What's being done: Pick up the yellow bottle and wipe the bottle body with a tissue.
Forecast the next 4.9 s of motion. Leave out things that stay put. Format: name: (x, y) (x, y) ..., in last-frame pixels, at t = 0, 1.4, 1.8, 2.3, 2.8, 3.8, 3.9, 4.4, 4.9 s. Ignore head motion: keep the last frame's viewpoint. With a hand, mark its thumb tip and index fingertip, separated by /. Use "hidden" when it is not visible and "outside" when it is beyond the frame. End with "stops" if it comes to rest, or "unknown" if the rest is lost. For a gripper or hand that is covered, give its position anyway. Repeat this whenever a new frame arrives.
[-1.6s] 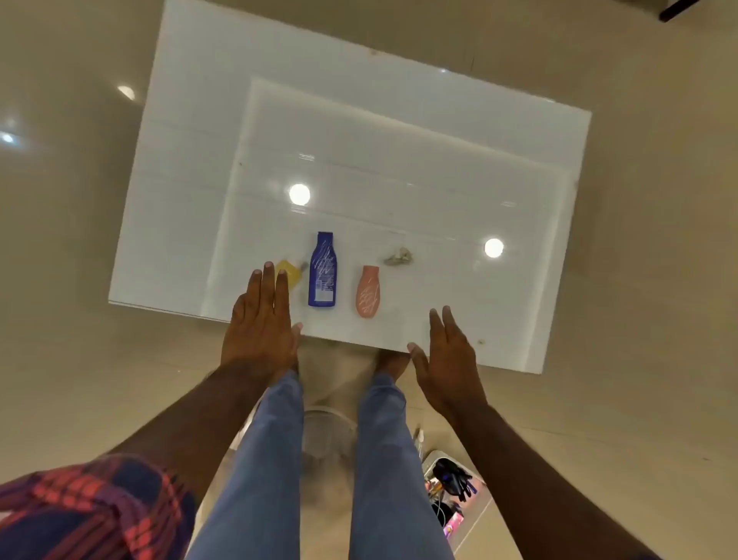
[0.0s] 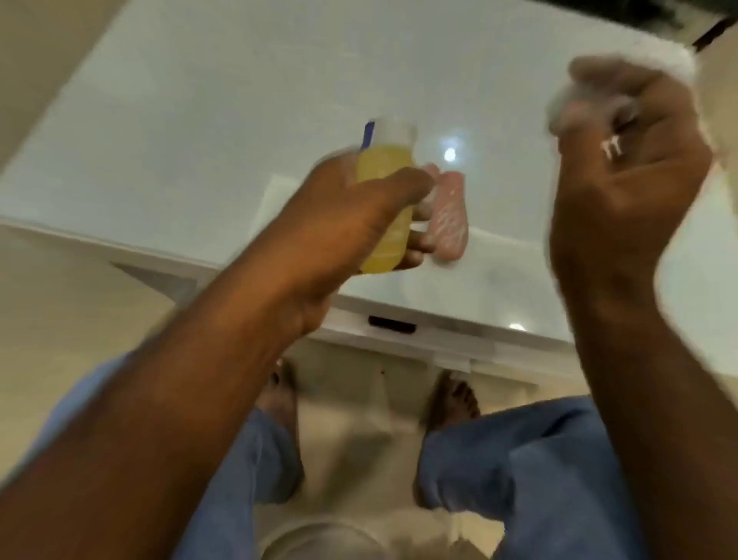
yellow bottle with white cap: hidden (421, 239) (388, 223) (430, 251) (433, 246) (418, 238) (410, 242) (425, 240) (413, 218)
crumpled white tissue: hidden (482, 126) (450, 171) (491, 200) (498, 220) (486, 213) (447, 247) (466, 212) (439, 246)

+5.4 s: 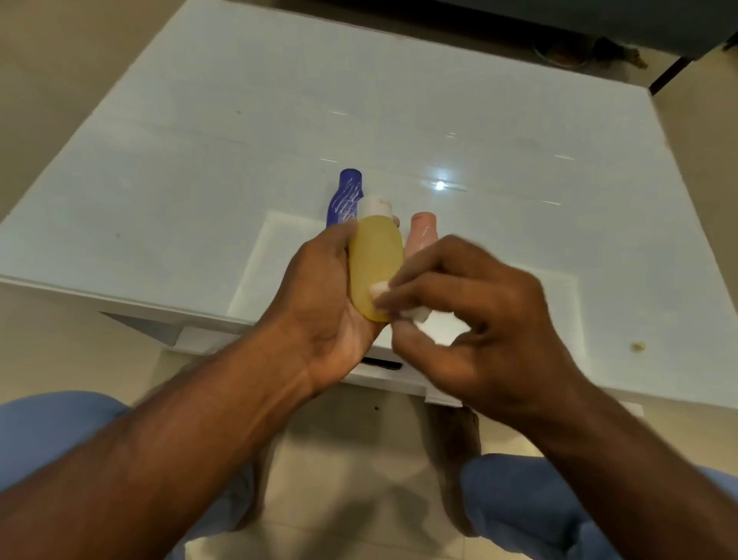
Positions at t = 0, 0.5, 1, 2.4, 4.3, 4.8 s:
yellow bottle with white cap: (375, 261) (396, 290) (410, 284) (407, 282) (379, 284) (367, 269)
crumpled white tissue: (394, 303) (412, 265) (452, 237) (453, 238) (429, 247) (387, 293)
left hand: (360, 226)/(397, 224) (386, 239)/(418, 241) (395, 238)/(423, 245) (391, 242)/(413, 250) (385, 214)/(445, 243) unknown
right hand: (399, 311)/(392, 298) (409, 269)/(403, 255) (443, 238)/(441, 226) (446, 243)/(444, 223) (436, 256)/(418, 238) unknown

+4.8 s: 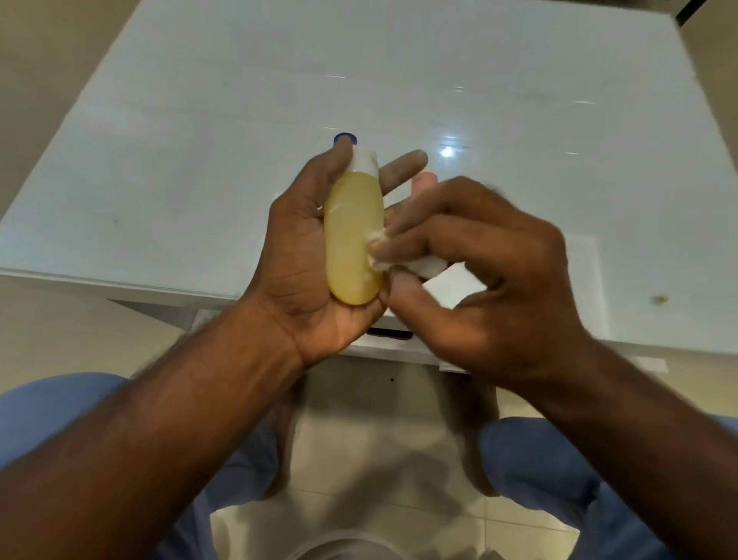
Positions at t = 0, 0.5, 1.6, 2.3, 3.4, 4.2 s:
yellow bottle with white cap: (363, 232) (350, 217) (352, 230) (366, 233) (372, 230) (391, 256)
crumpled white tissue: (383, 254) (341, 306) (397, 271) (395, 261) (404, 265) (444, 204)

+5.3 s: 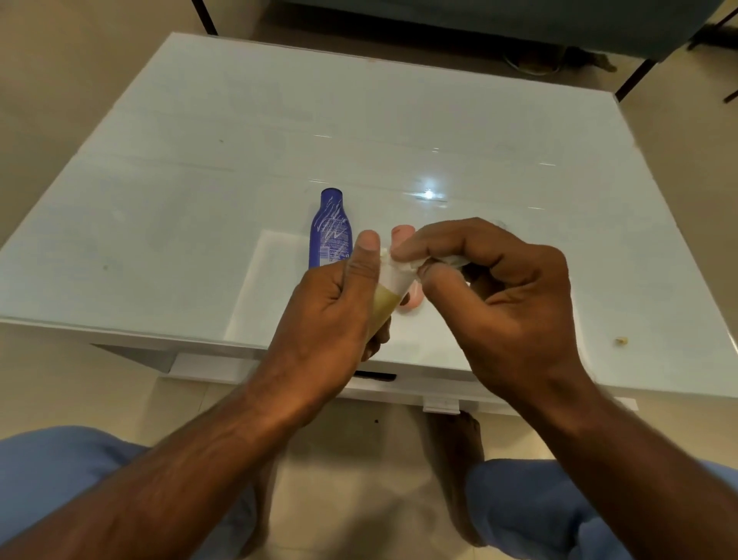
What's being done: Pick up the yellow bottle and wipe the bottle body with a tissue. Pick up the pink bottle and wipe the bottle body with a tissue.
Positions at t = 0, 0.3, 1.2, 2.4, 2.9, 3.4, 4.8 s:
yellow bottle with white cap: (384, 303) (384, 307) (327, 301) (252, 208) (268, 255) (263, 265) (263, 265)
crumpled white tissue: (431, 262) (438, 245) (384, 325) (424, 268) (437, 261) (479, 239) (440, 307)
left hand: (373, 242)/(403, 288) (388, 231)/(418, 260) (300, 226)/(350, 252) (270, 219)/(231, 181) (291, 279)/(240, 236) (410, 286)/(385, 194) (431, 337)/(379, 189)
right hand: (431, 263)/(406, 250) (441, 248)/(425, 230) (377, 328)/(366, 321) (413, 272)/(409, 258) (432, 264)/(427, 249) (474, 240)/(466, 227) (427, 263)/(404, 294)

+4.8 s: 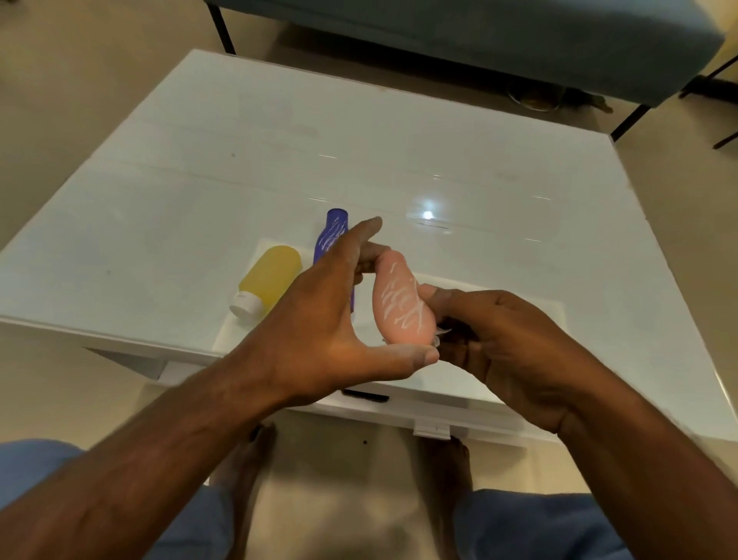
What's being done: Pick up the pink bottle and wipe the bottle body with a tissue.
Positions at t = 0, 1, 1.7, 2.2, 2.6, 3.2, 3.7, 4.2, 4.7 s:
pink bottle: (401, 301) (392, 303) (389, 307) (420, 347) (410, 298) (422, 295) (399, 293) (428, 312) (399, 275)
crumpled white tissue: (441, 335) (417, 333) (398, 351) (419, 305) (437, 286) (446, 267) (429, 288) (442, 273) (447, 326)
left hand: (432, 367)/(388, 218) (431, 390)/(397, 216) (428, 389)/(393, 220) (449, 419)/(419, 238) (454, 380)/(393, 210) (458, 374)/(402, 216) (451, 367)/(395, 224) (464, 402)/(423, 237) (441, 337)/(388, 206)
right hand: (430, 292)/(406, 319) (424, 334)/(409, 322) (414, 333)/(397, 337) (438, 299)/(417, 292) (463, 287)/(438, 280) (460, 285)/(439, 281) (447, 292)/(435, 281) (450, 284)/(444, 274) (452, 317)/(445, 311)

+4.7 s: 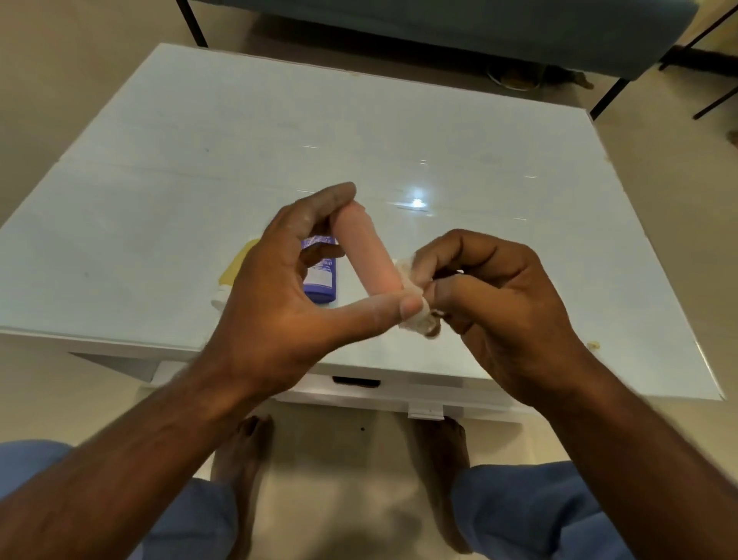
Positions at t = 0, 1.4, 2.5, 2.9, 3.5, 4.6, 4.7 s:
pink bottle: (369, 254) (365, 275) (412, 320) (406, 322) (425, 372) (431, 366) (426, 339)
crumpled white tissue: (416, 300) (392, 325) (409, 275) (417, 293) (408, 342) (403, 324) (422, 292)
left hand: (409, 310)/(355, 187) (412, 340)/(357, 232) (443, 369)/(414, 269) (439, 362)/(418, 279) (454, 426)/(415, 333) (459, 428)/(431, 319) (464, 403)/(443, 307)
right hand: (422, 291)/(412, 285) (410, 312)/(386, 321) (435, 273)/(409, 270) (436, 286)/(415, 299) (409, 305)/(388, 333) (418, 296)/(395, 314) (449, 273)/(420, 280)

